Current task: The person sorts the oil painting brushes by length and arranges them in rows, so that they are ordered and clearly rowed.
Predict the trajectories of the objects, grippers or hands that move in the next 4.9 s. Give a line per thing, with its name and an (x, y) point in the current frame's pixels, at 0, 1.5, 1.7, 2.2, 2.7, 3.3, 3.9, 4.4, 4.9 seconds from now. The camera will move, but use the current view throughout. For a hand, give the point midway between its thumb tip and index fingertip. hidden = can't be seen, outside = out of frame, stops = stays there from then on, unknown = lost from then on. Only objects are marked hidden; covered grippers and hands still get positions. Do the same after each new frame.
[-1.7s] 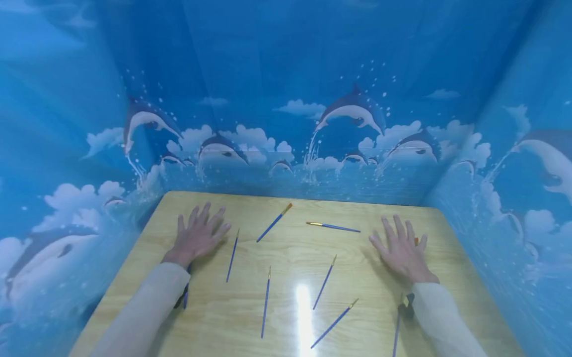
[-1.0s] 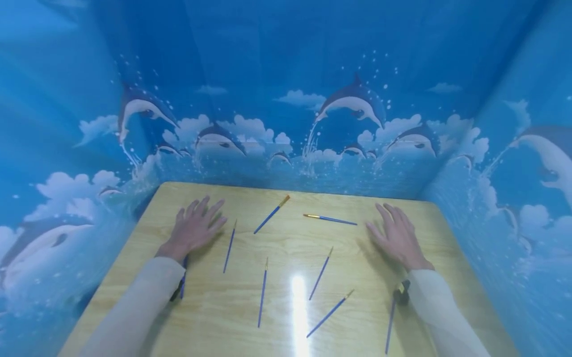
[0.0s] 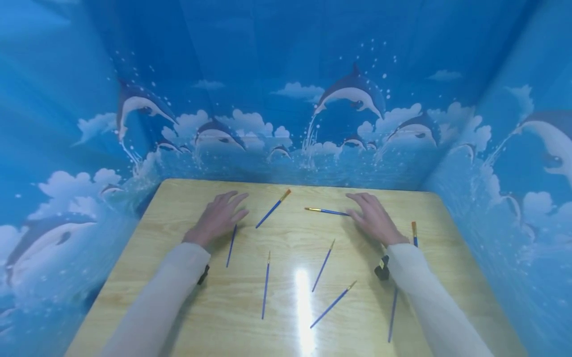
left hand: (246, 202) (275, 207) (275, 208) (275, 210) (274, 213) (277, 216) (277, 209) (276, 210) (278, 204)
right hand: (347, 202) (335, 209) stops

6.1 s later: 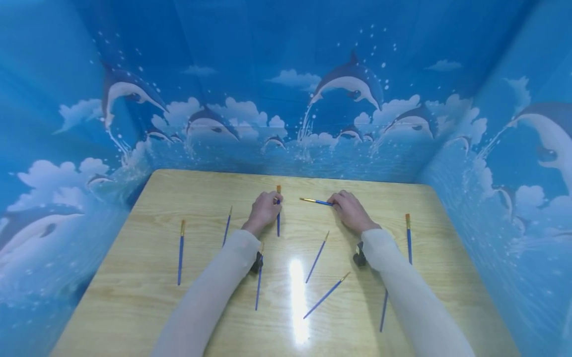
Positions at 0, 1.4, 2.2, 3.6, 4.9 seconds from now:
blue flat-tipped paintbrush: (325, 203) (326, 204) (326, 203) (326, 201) (301, 208)
left hand: (280, 203) (225, 209) (192, 228) (186, 245) (186, 245)
right hand: (330, 204) (331, 204) (330, 205) (328, 203) (296, 209)

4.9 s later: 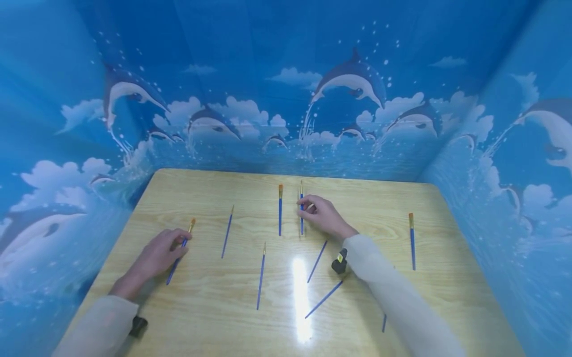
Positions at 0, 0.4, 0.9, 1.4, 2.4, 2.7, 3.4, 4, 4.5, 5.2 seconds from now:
blue flat-tipped paintbrush: (302, 207) (296, 209) (291, 208) stops
right hand: (297, 209) (291, 211) (284, 210) (283, 212) (312, 203) (335, 206) (369, 217) (391, 225) (403, 234) (408, 241)

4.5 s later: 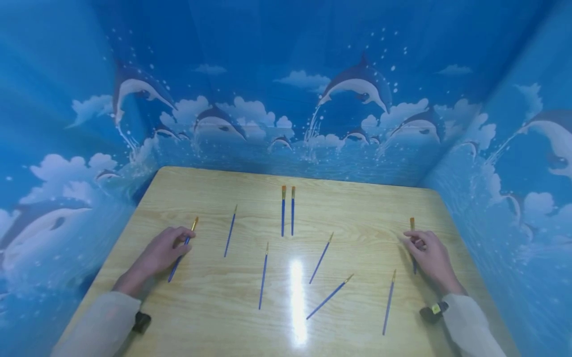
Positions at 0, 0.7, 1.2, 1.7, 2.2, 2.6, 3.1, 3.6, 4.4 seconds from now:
blue wide flat-tipped paintbrush: (414, 246) (416, 246) (409, 240) (403, 241) (402, 241) (402, 238) (395, 232) (386, 231) (359, 221)
right hand: (404, 237) (409, 244) (409, 244) (406, 243) (405, 244) (403, 240) (394, 234) (382, 230) (357, 221)

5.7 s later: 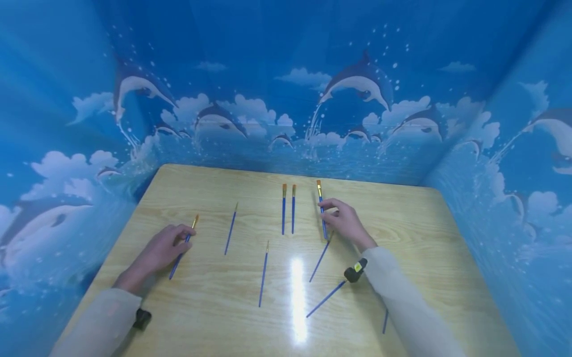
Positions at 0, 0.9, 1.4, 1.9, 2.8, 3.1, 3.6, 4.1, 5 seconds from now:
blue wide flat-tipped paintbrush: (322, 209) (305, 208) stops
thin blue fine-tipped paintbrush: (386, 315) (386, 315) (386, 315) (386, 315) (386, 315) (386, 315) (386, 315) (386, 315) (392, 299)
right hand: (319, 210) (300, 210) (297, 209) (298, 208) (321, 217) (336, 223) (358, 236) (376, 256) (386, 279)

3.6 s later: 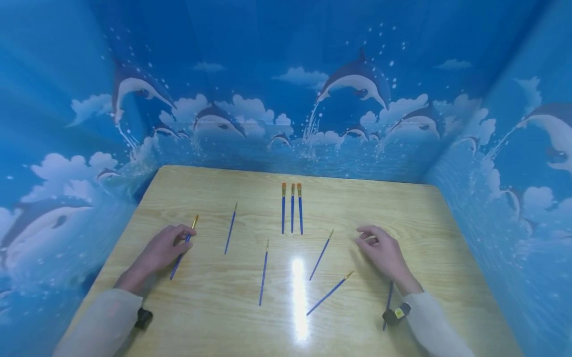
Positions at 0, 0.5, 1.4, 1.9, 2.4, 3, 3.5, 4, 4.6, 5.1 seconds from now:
thin blue fine-tipped paintbrush: (389, 298) (389, 298) (389, 294) (394, 270) (391, 263) (396, 264) (393, 256) (368, 250) (340, 247) (316, 255)
right hand: (357, 234) (375, 254) (385, 277) (382, 263) (380, 260) (392, 266) (387, 250) (367, 244) (341, 243) (313, 250)

